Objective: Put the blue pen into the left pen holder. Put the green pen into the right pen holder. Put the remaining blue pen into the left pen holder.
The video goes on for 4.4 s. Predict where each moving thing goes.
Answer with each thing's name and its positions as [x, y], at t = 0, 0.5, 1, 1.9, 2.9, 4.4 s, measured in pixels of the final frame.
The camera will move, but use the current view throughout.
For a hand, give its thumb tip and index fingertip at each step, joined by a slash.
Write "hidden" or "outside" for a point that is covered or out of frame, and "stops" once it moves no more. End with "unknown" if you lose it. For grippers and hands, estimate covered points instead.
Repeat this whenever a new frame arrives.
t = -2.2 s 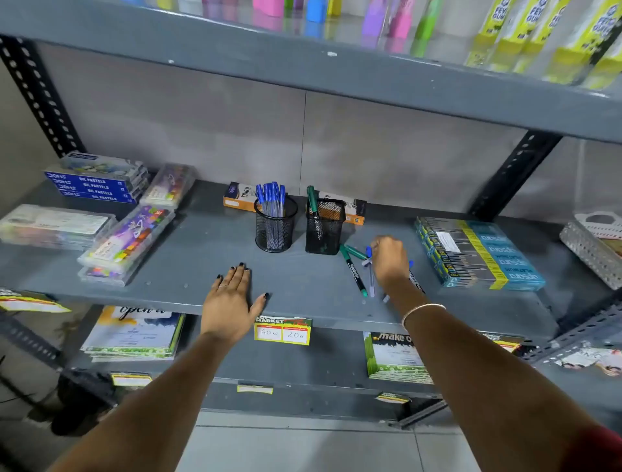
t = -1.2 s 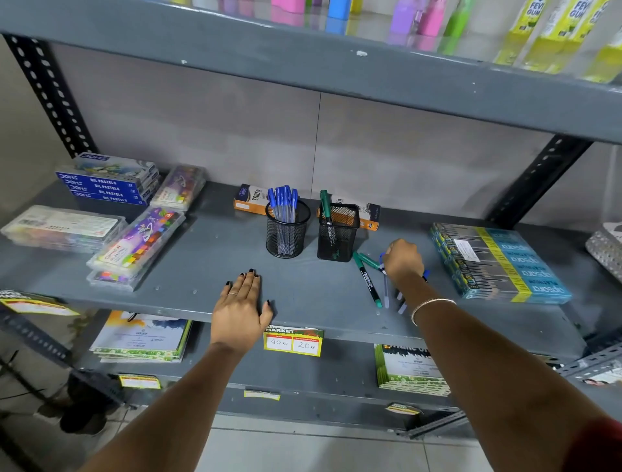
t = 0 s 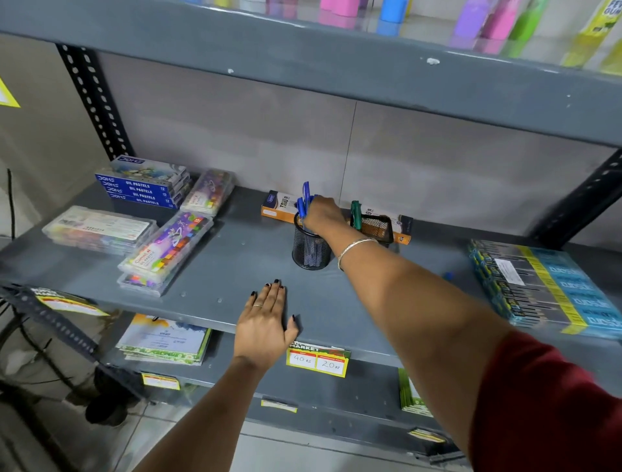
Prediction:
green marker pen: [417, 291] [417, 291] [410, 288] [371, 231] hidden hidden
green marker pen: [398, 298] [398, 298] [398, 298] [398, 298] [413, 243] hidden
blue ballpoint pen: [421, 307] [421, 307] [421, 307] [421, 307] [421, 307] [420, 289]
right hand: [306, 217]/[314, 206] [386, 197]/[391, 194] [409, 282]/[410, 266] [371, 226]/[376, 220] [419, 223]/[421, 221] [424, 265]/[428, 262]

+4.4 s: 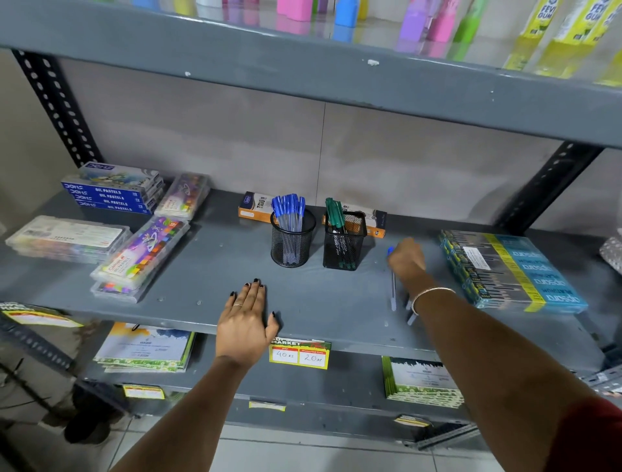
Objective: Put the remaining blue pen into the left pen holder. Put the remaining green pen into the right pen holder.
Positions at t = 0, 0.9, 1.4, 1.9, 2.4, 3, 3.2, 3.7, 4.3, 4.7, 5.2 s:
blue ballpoint pen: [393, 278] [291, 223] hidden hidden hidden hidden hidden hidden hidden hidden hidden
green marker pen: hidden hidden [439, 300] [416, 262] [348, 196] hidden hidden hidden hidden hidden hidden
blue ballpoint pen: [409, 303] [409, 303] [409, 303] [409, 303] [409, 303] [409, 303] [412, 291] [396, 237] [284, 218] hidden hidden
right hand: [398, 256]/[402, 253] [304, 212]/[302, 213] [416, 230]/[423, 223] [422, 248]/[427, 244] [352, 185]/[355, 182] [405, 223]/[407, 220] [418, 263]/[421, 260] [404, 225]/[406, 220] [308, 206]/[304, 205] [360, 190]/[353, 191] [427, 280]/[430, 278]

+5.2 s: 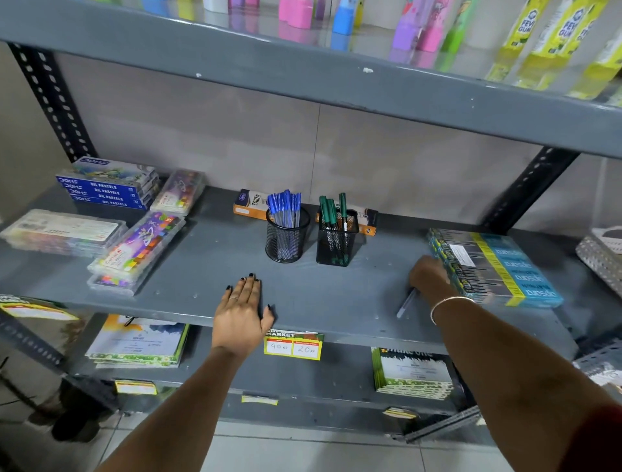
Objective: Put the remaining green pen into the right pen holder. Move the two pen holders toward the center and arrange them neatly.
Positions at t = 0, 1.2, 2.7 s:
blue ballpoint pen: [408, 301] [281, 219] hidden
left hand: [265, 308]/[251, 297] [266, 306]/[252, 295] [300, 246]/[271, 235]
right hand: [416, 275]/[418, 273] [296, 204]/[294, 202] [319, 248]/[358, 236]

